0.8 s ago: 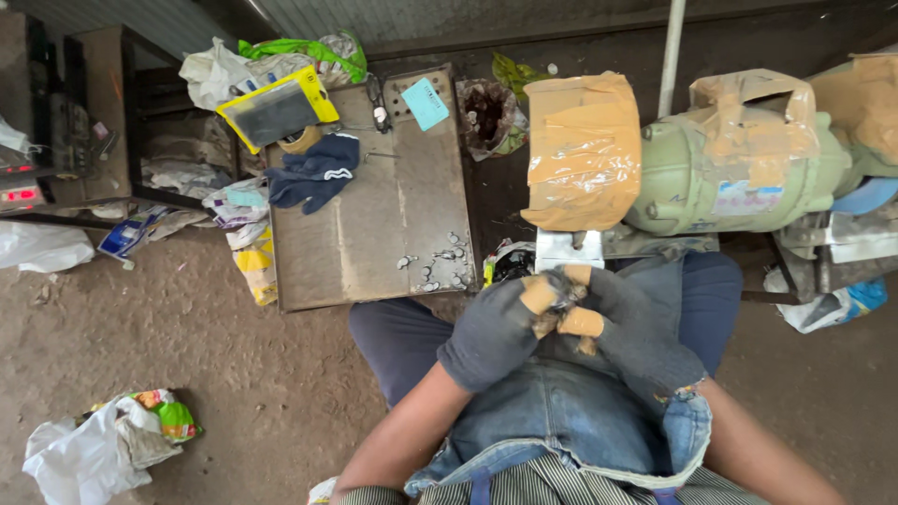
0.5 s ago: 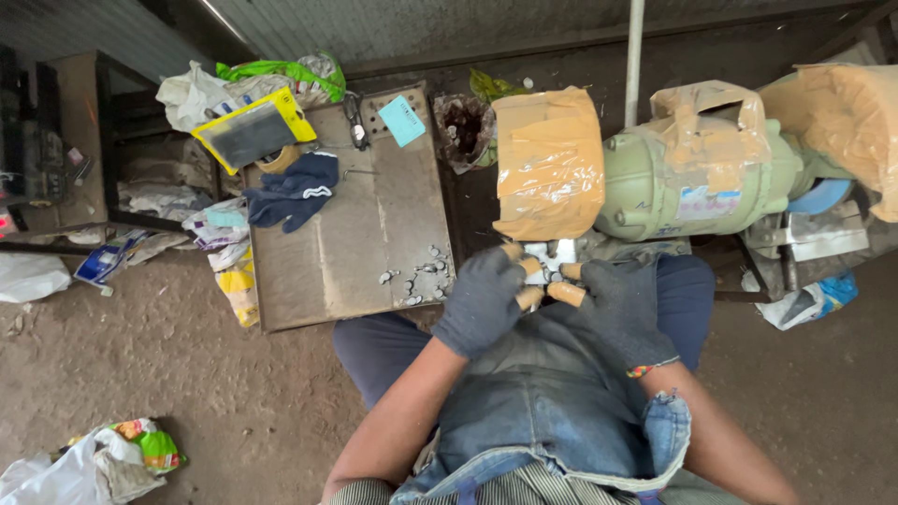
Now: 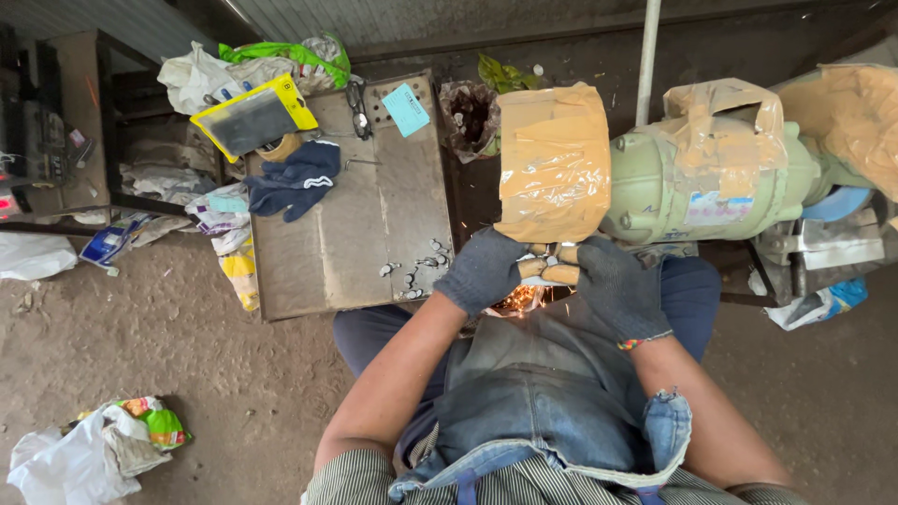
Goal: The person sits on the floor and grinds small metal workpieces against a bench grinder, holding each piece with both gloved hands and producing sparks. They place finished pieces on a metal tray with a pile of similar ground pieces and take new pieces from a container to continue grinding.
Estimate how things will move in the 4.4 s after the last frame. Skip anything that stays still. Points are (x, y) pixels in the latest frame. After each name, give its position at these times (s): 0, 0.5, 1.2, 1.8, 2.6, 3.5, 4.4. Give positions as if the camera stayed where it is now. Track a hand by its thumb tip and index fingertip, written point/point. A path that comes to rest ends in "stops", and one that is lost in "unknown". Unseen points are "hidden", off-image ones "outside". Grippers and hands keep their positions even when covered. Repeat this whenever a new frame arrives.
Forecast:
small metal workpiece: hidden hidden (549, 296) (552, 259) hidden hidden hidden
small metal workpiece: (410, 278) (410, 278) (410, 278) (410, 278) hidden (554, 261) hidden
left hand: (538, 267)/(537, 250) (503, 309)/(509, 292) (531, 324)/(550, 307) (535, 266)/(535, 244) (424, 259)/(415, 236) (540, 267)/(542, 248) (413, 289)/(420, 273)
right hand: (561, 269)/(561, 250) (544, 332)/(551, 313) (551, 308)/(550, 293) (567, 266)/(558, 245) (536, 328)/(544, 305) (551, 281)/(555, 257) (539, 333)/(546, 316)

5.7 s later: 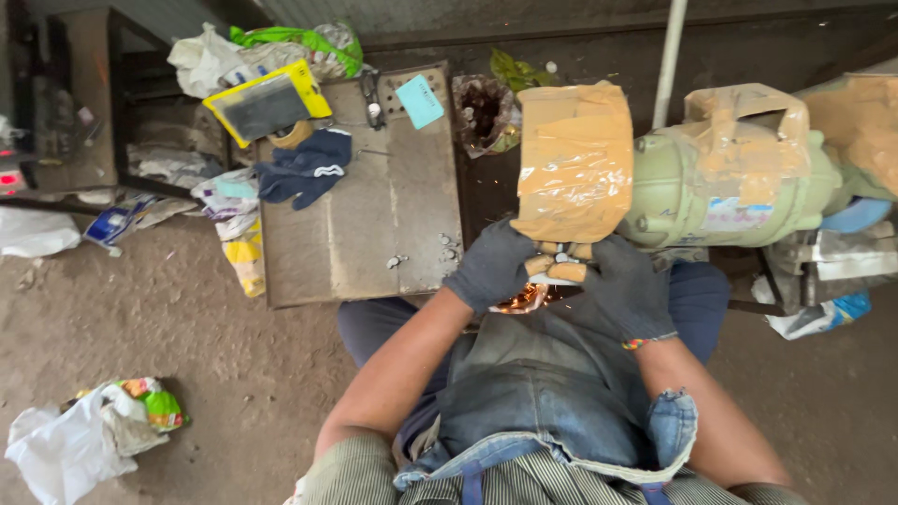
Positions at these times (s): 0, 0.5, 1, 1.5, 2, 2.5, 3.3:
small metal workpiece: hidden hidden (416, 268) (565, 267) (565, 257) hidden hidden
left hand: (546, 264)/(545, 249) (461, 256)/(471, 226) (428, 261)/(417, 238) (549, 275)/(544, 243) (550, 264)/(551, 251) (518, 315)/(524, 299) (522, 293)/(524, 273)
right hand: (560, 273)/(566, 250) (540, 332)/(545, 313) (529, 334)/(539, 312) (562, 290)/(581, 267) (565, 290)/(563, 262) (554, 328)/(559, 308) (536, 316)/(542, 288)

